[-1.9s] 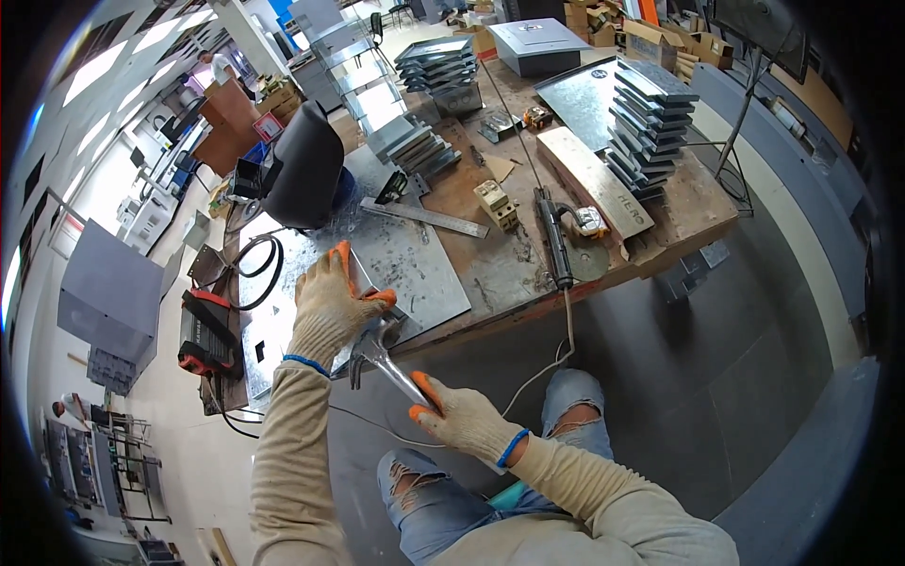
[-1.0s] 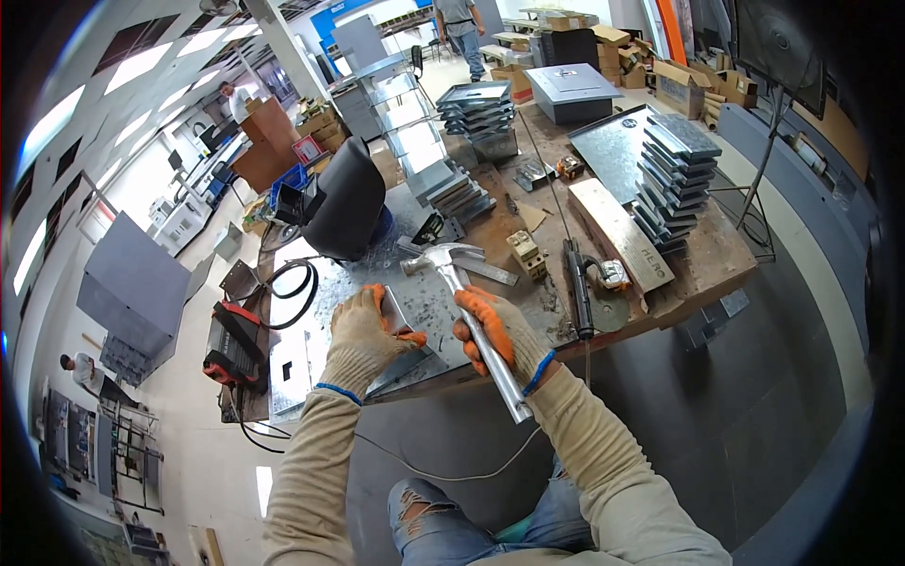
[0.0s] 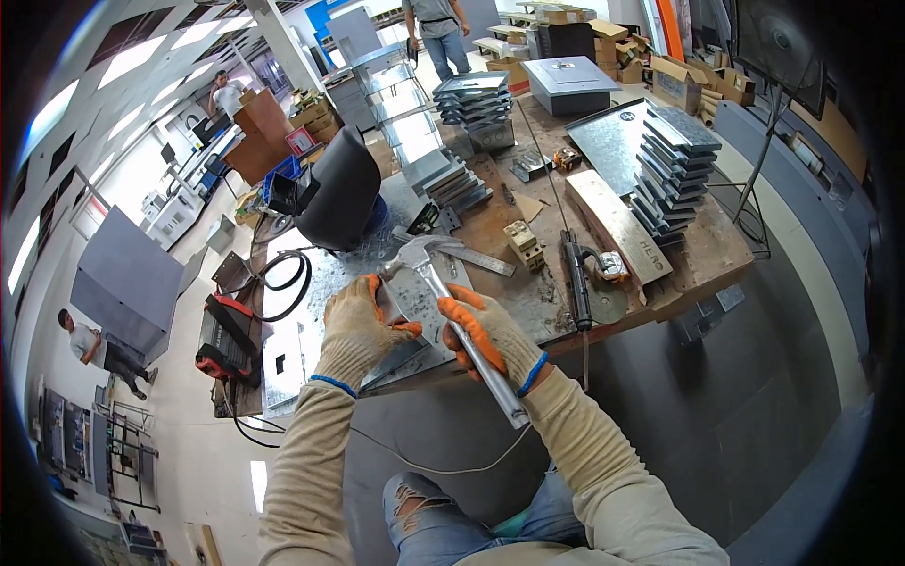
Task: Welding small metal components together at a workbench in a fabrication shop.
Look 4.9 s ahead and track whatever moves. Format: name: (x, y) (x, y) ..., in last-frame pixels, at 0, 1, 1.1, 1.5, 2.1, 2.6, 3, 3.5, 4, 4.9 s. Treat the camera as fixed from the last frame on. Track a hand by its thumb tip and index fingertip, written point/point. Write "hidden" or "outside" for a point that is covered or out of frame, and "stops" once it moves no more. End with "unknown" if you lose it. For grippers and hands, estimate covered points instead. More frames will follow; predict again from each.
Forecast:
steel claw hammer: (461, 320) (481, 333) (487, 331) (494, 340) (495, 361) (503, 348) (497, 359) (494, 361) (495, 355) (509, 360)
right hand: (444, 301)/(436, 299) (467, 309)/(462, 307) (470, 314)/(463, 310) (487, 328)/(475, 312) (485, 349)/(476, 324) (490, 342)/(480, 321) (487, 346)/(479, 324) (483, 349)/(475, 324) (487, 344)/(480, 323) (497, 348)/(489, 327)

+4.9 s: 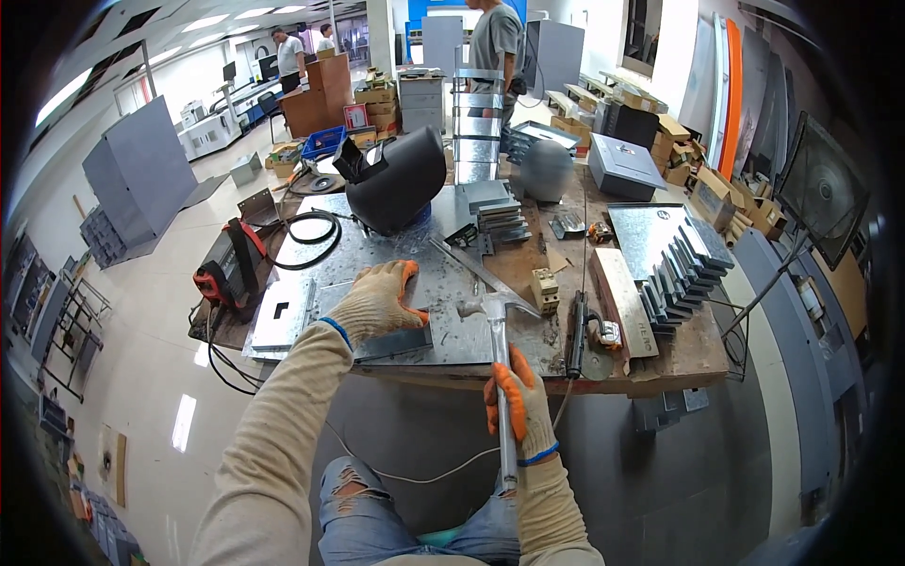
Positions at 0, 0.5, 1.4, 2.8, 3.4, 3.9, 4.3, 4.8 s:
steel claw hammer: (503, 379) (480, 328) (465, 303) (411, 370) (419, 419) (493, 285) (454, 291) (457, 296)
right hand: (500, 364)/(495, 346) (482, 332)/(481, 315) (465, 308)/(473, 302) (418, 386)/(416, 371) (429, 443)/(428, 414) (492, 300)/(501, 284) (443, 292)/(451, 285) (569, 300)/(583, 288)

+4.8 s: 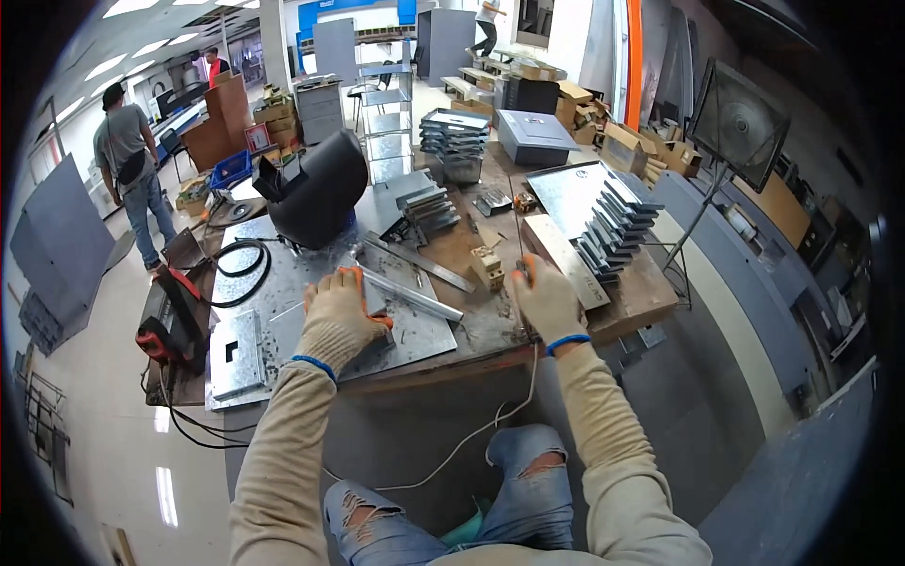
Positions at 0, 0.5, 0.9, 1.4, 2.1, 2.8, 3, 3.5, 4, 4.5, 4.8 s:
folded sheet-metal box: (335, 325) (340, 329) (339, 323) (314, 320) (300, 316) (301, 319) (305, 320) (298, 322) (306, 320) (309, 317) (301, 319)
black welding electrode holder with rod and cable: (525, 294) (536, 298) (550, 285) (528, 458) (486, 485) (486, 485) (513, 473) (511, 413) (510, 422) (474, 470) (439, 450)
left hand: (383, 323)/(352, 281) (396, 321)/(369, 290) (392, 319)/(366, 289) (359, 301)/(330, 272) (344, 296)/(315, 272) (342, 296)/(313, 275) (338, 299)/(307, 275) (318, 310)/(287, 271) (321, 307)/(291, 267) (343, 277)/(309, 276) (347, 280)/(313, 275)
right hand: (517, 275)/(527, 261) (537, 307)/(551, 295) (546, 307)/(559, 288) (524, 470)/(520, 455) (469, 473)/(459, 438) (465, 481)/(458, 442) (502, 473)/(494, 431) (506, 431)/(495, 377) (493, 442)/(486, 387) (444, 481)/(430, 431) (386, 445)/(390, 402)

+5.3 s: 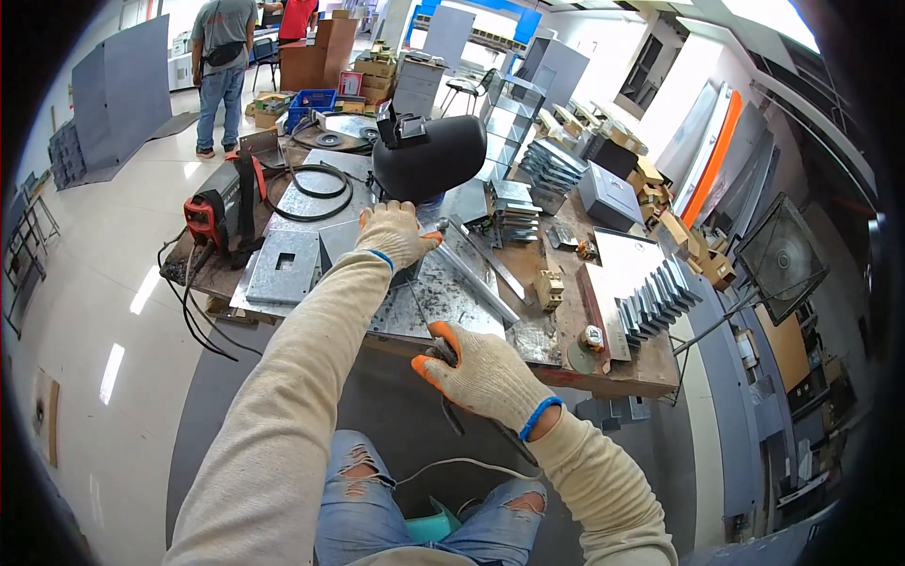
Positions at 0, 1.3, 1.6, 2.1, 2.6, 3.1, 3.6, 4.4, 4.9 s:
folded sheet-metal box: (375, 256) (404, 259) (373, 256) stops
black welding electrode holder with rod and cable: (481, 389) (513, 388) (478, 410) (486, 405) stops
left hand: (435, 240)/(403, 223) (453, 235)/(423, 215) (435, 240)/(401, 221) stops
right hand: (427, 364)/(442, 338) (455, 340)/(464, 325) (420, 378)/(433, 345) (432, 374)/(446, 343) (429, 373)/(445, 343) (429, 370)/(446, 344) (430, 366)/(447, 340) (428, 360)/(446, 348) (426, 362)/(441, 335)

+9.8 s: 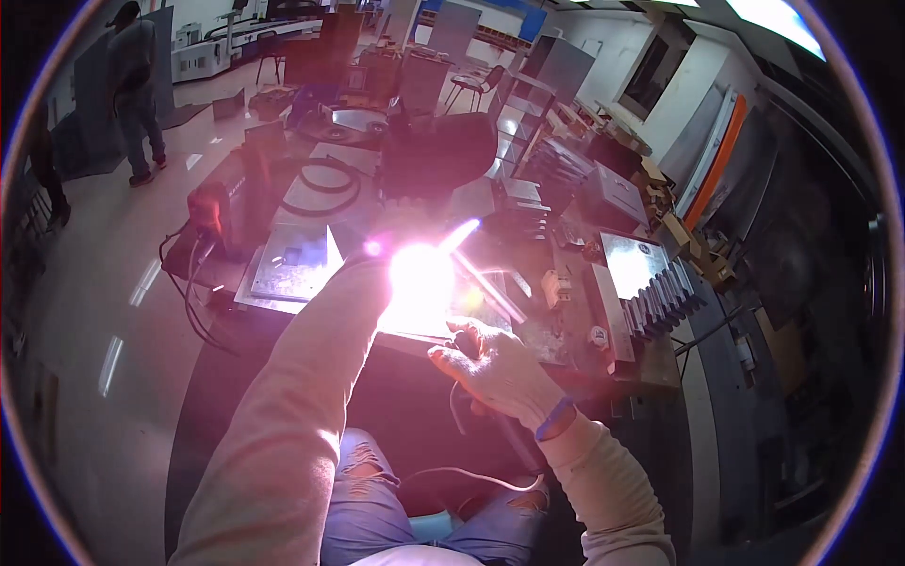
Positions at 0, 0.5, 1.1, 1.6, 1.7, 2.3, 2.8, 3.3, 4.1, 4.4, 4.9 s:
folded sheet-metal box: (380, 255) (382, 253) (388, 256) (391, 255) (397, 254) (376, 218) (378, 239) (387, 243) (406, 255) stops
black welding electrode holder with rod and cable: (499, 398) (513, 478) (520, 538) (498, 519) (498, 521) (494, 518) (498, 520) (497, 520) (502, 519) (503, 517) (497, 507)
left hand: (438, 230)/(412, 215) (444, 234)/(409, 213) (439, 233)/(405, 212) (421, 244)/(397, 216) (401, 250)/(379, 225) (342, 208)/(333, 214) (373, 260)/(382, 261) (375, 255)/(390, 267) (420, 396)/(426, 395) (450, 479)/(441, 466) (376, 347)/(353, 314)
right hand: (444, 362)/(453, 341) (471, 468)/(483, 419) (525, 528)/(546, 507) (496, 521)/(501, 511) (499, 521)/(504, 511) (495, 520)/(501, 509) (501, 518)/(506, 507) (505, 514)/(509, 505) (511, 509)/(513, 499) (511, 504)/(512, 497) (506, 497)/(507, 493)

